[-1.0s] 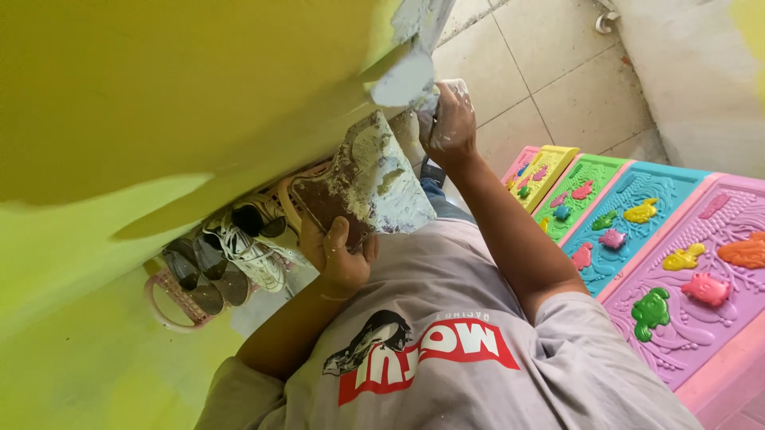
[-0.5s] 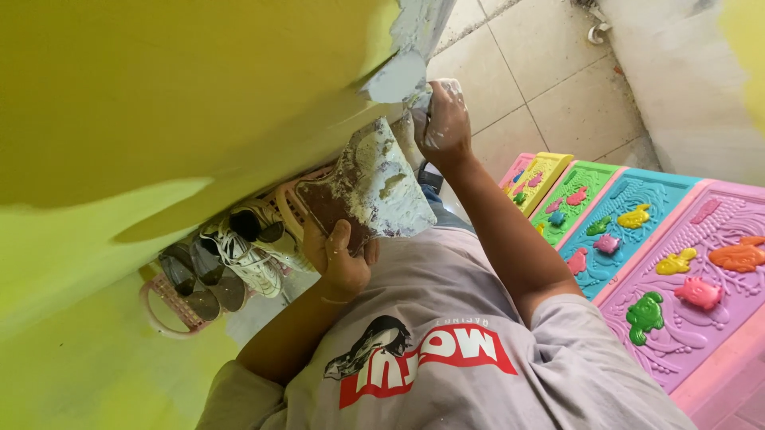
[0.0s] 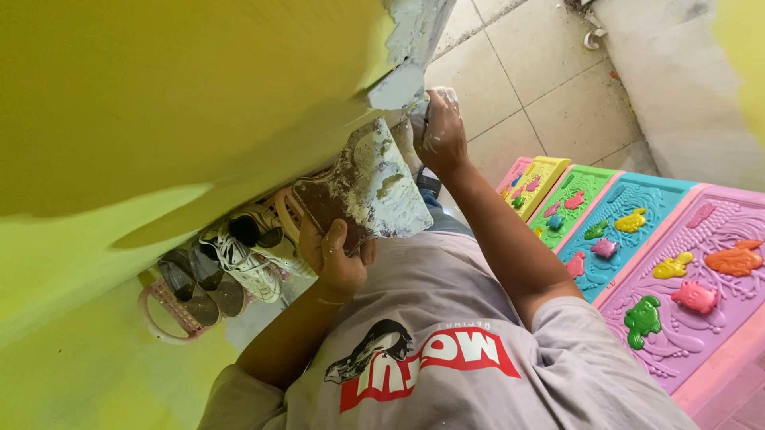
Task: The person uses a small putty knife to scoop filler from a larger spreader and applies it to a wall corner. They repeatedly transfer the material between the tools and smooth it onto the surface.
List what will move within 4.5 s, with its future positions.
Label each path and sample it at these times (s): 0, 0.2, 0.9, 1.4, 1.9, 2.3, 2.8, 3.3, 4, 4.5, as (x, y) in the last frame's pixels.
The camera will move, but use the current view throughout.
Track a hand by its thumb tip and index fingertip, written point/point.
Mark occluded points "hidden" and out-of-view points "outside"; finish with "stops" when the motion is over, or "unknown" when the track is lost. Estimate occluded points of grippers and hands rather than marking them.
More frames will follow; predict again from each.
wide brown filler spreader: (363, 188) (362, 184) (361, 189) (365, 183) (369, 187) (372, 183) (370, 182) (343, 171) (329, 174) (335, 181)
small putty knife: (410, 98) (413, 103) (409, 100) (412, 94) (412, 95) (414, 103) (410, 89) (403, 102) (399, 105) (413, 143)
left hand: (339, 220)/(339, 198) (337, 213)/(338, 197) (339, 219)/(339, 199) (342, 217)/(335, 186) (348, 216)/(347, 192) (350, 212)/(349, 193) (346, 204)/(352, 195) (310, 201)/(321, 178) (297, 201)/(309, 179) (304, 207)/(315, 190)
right hand: (415, 111)/(427, 88) (419, 112)/(429, 92) (417, 114)/(427, 92) (416, 104)/(429, 83) (416, 105)/(429, 81) (411, 112)/(423, 95) (415, 104)/(425, 80) (405, 112)/(414, 92) (402, 117)/(410, 94) (414, 159)/(429, 144)

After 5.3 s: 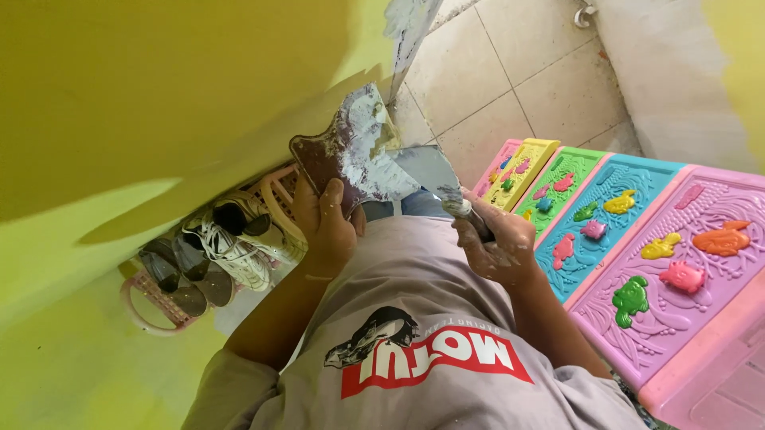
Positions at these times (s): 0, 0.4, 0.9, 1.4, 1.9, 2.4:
wide brown filler spreader: (350, 152) (356, 149) (358, 151) (354, 148) (344, 156) (339, 167)
small putty knife: (445, 189) (438, 192) (437, 188) (459, 145) (426, 117) (413, 94)
left hand: (337, 179)/(336, 159) (345, 178)/(347, 156) (350, 177)/(350, 149) (338, 175)/(338, 148) (326, 188)/(330, 178) (323, 198)/(326, 189)
right hand: (461, 216)/(464, 190) (454, 219)/(454, 192) (458, 214)/(454, 190) (472, 177)/(452, 166) (437, 136)/(443, 118) (426, 115)/(429, 97)

